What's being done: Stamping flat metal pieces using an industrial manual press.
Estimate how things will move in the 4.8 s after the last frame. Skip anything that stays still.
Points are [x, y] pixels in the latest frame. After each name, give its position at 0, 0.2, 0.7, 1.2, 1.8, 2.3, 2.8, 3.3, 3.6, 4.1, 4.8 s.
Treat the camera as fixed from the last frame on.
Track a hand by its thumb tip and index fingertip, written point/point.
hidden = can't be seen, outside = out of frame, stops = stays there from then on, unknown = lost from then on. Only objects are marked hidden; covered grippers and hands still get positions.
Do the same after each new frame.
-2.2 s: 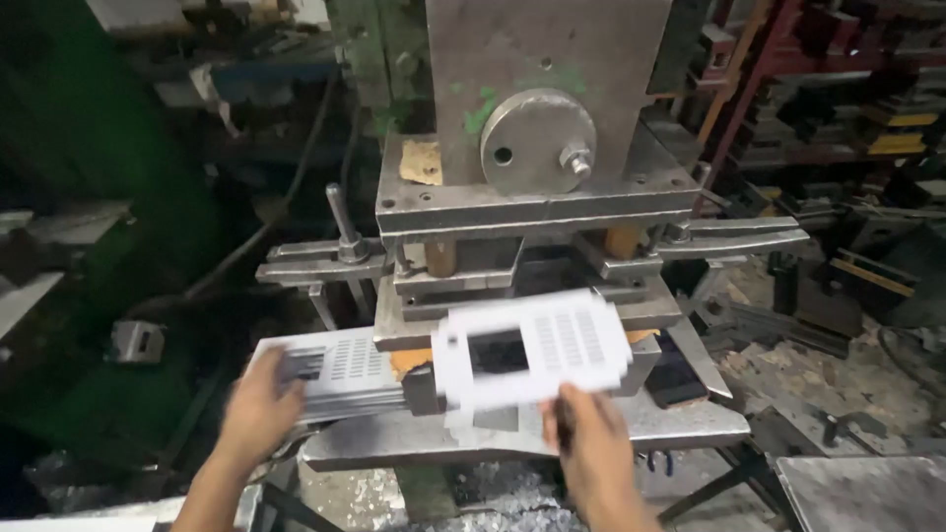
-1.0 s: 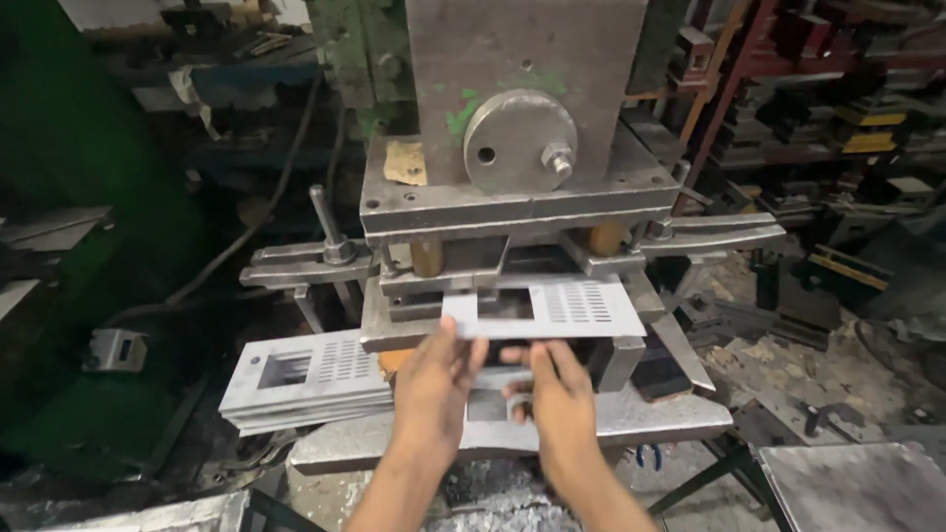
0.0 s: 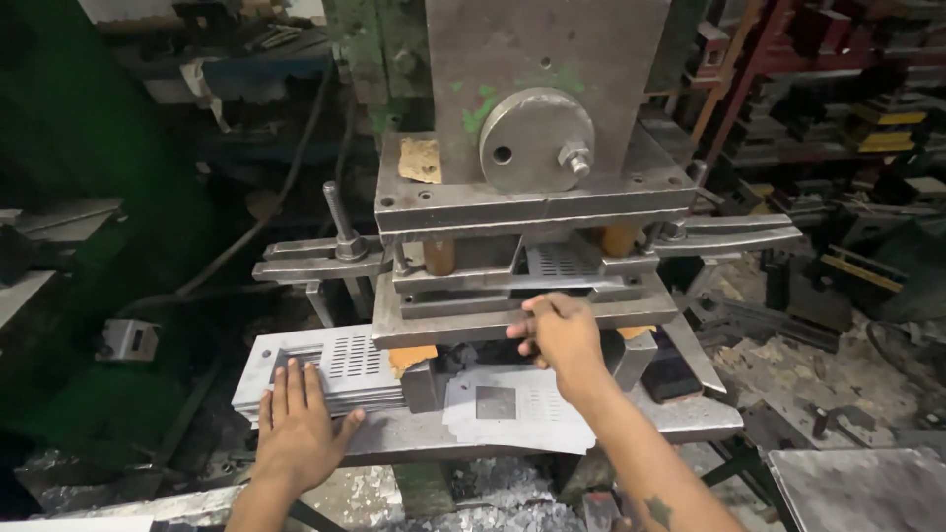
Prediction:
white slotted metal plate: [556, 270] [550, 255] [549, 252] [548, 252] [543, 259] [529, 403] stops
white slotted metal plate: [322, 364] [322, 364] [322, 364] [322, 364] [322, 364] [327, 354] [396, 454] [539, 296] [554, 254] [547, 249] [546, 248]
left hand: [360, 408]/[302, 362] [358, 411]/[300, 365] [358, 413]/[300, 364] [357, 411]/[301, 365] [341, 421]/[299, 365] [287, 398]/[298, 368] [343, 526]/[363, 481] [376, 347]/[348, 325] [370, 424]/[336, 361] [360, 436]/[335, 362] [360, 434]/[337, 362]
right hand: [539, 297]/[527, 308] [536, 274]/[535, 290] [540, 285]/[529, 279] [534, 281]/[529, 283] [542, 275]/[530, 276] [561, 430]/[554, 439] [490, 508]/[466, 464] [554, 299]/[546, 302] [541, 294]/[530, 296] [552, 277]/[540, 269] [538, 280]/[533, 275]

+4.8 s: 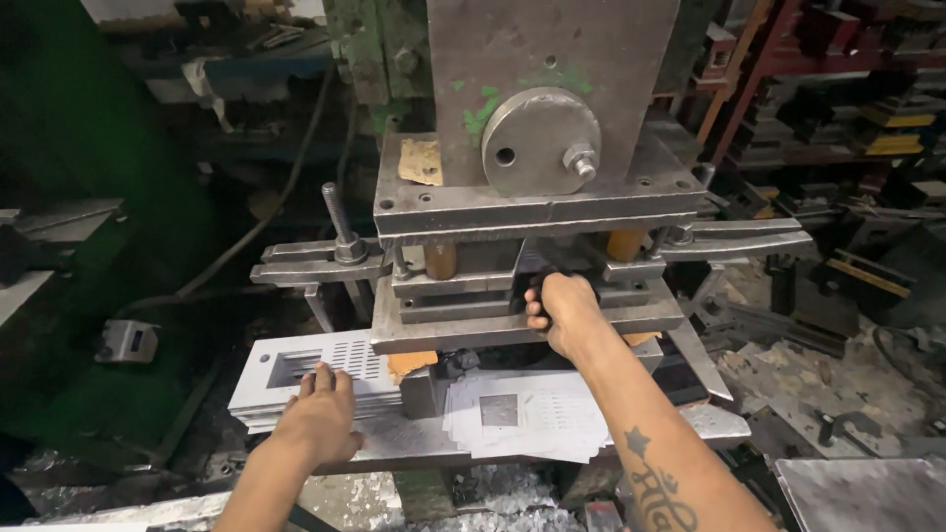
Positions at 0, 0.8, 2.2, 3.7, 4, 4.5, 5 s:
white slotted metal plate: [550, 257] [547, 270] [524, 411] [524, 411] [524, 411] [524, 411] hidden
white slotted metal plate: [316, 365] [316, 365] [456, 437] [551, 256] [549, 256] [551, 266] [518, 415]
left hand: [360, 445]/[337, 371] [339, 414]/[337, 369] [416, 526]/[408, 479] [358, 433]/[339, 368] [358, 432]/[339, 368] [358, 433]/[341, 368] [329, 424]/[330, 366]

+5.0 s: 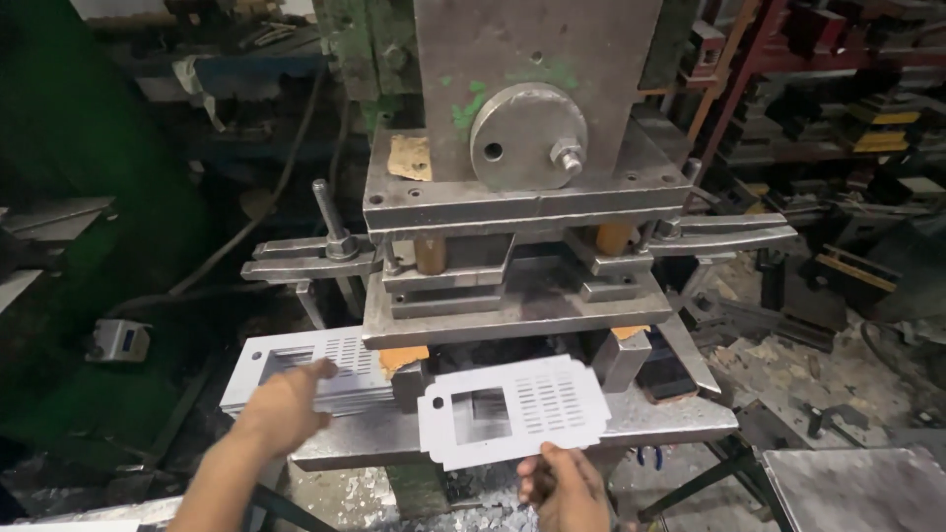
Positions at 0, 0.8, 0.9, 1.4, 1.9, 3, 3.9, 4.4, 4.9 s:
white slotted metal plate: [309, 362] [281, 406] [285, 441] [511, 420] [559, 262] [547, 252] [552, 249] [546, 398] [525, 404]
white slotted metal plate: hidden [319, 358] [319, 358] [319, 358] [319, 358] [319, 358] [319, 358] [301, 353] [202, 360]
left hand: [325, 419]/[327, 362] [242, 461]/[256, 420] [233, 504]/[244, 472] [398, 421]/[409, 405] [324, 451]/[314, 372] [325, 435]/[314, 385] [315, 427]/[308, 379] [247, 367]/[193, 360] [61, 374]/[83, 383]
right hand: [551, 440]/[542, 440] [541, 465]/[528, 492] unknown

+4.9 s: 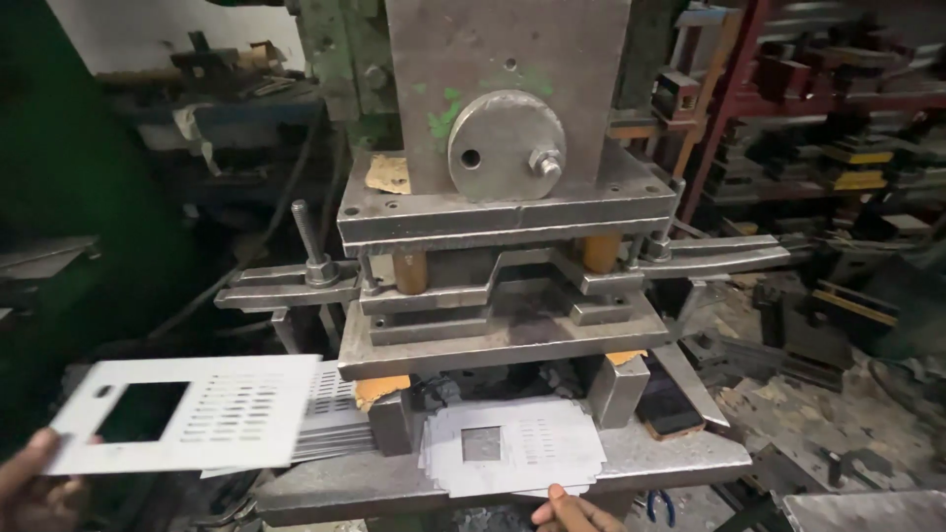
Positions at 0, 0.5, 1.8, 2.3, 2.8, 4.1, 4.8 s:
white slotted metal plate: [188, 412] [517, 333] [533, 270] [534, 275] [536, 271] [516, 443] [516, 443]
white slotted metal plate: [333, 393] [333, 393] [333, 393] [333, 393] [333, 393] [471, 459] [553, 283]
left hand: [41, 430]/[62, 440] [419, 348]/[444, 348] [342, 491]/[286, 389] [343, 491]/[288, 390] [329, 470]/[288, 389] [408, 521]/[424, 466] [309, 471]/[306, 385]
right hand: [557, 494]/[546, 517] [528, 371]/[514, 377] [525, 308]/[514, 302] [525, 307]/[515, 304] [526, 295]/[515, 294] unknown

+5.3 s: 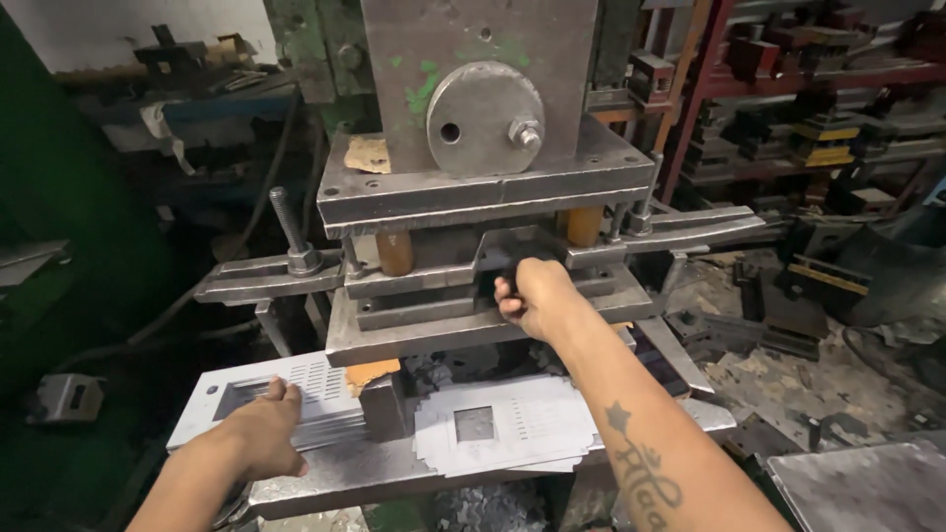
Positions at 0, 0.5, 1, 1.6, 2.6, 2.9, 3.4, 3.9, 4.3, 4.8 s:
white slotted metal plate: [517, 251] [517, 252] [513, 254] [513, 259] [502, 417] stops
white slotted metal plate: [269, 392] [269, 392] [269, 392] [269, 392] [220, 480] [364, 471] [496, 292] [517, 261] [517, 249] [516, 249]
left hand: [299, 472]/[288, 380] [299, 472]/[285, 383] [301, 478]/[284, 384] [290, 460]/[284, 389] [164, 531]/[176, 493] [351, 506]/[351, 511] [312, 396]/[283, 356] [297, 473]/[280, 391] stops

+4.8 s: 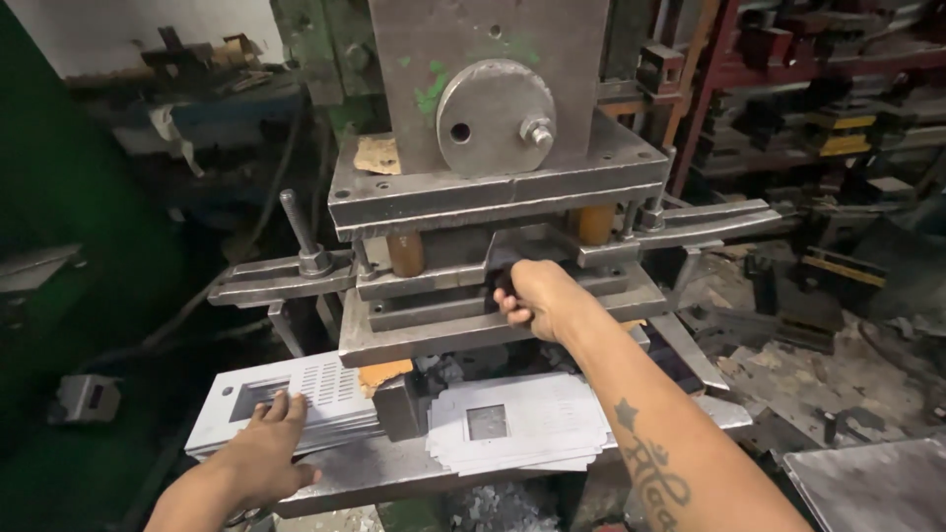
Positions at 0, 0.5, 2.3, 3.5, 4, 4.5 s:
white slotted metal plate: [528, 250] [526, 251] [532, 416] stops
white slotted metal plate: [285, 395] [285, 395] [410, 441] [525, 250] stops
left hand: [316, 478]/[296, 395] [310, 482]/[293, 397] outside/[398, 478] [321, 462]/[302, 392] stops
right hand: [513, 282]/[502, 280] [509, 283]/[499, 286] [473, 481]/[478, 449] [505, 278]/[492, 282] [520, 282]/[506, 274] [513, 285]/[500, 284]

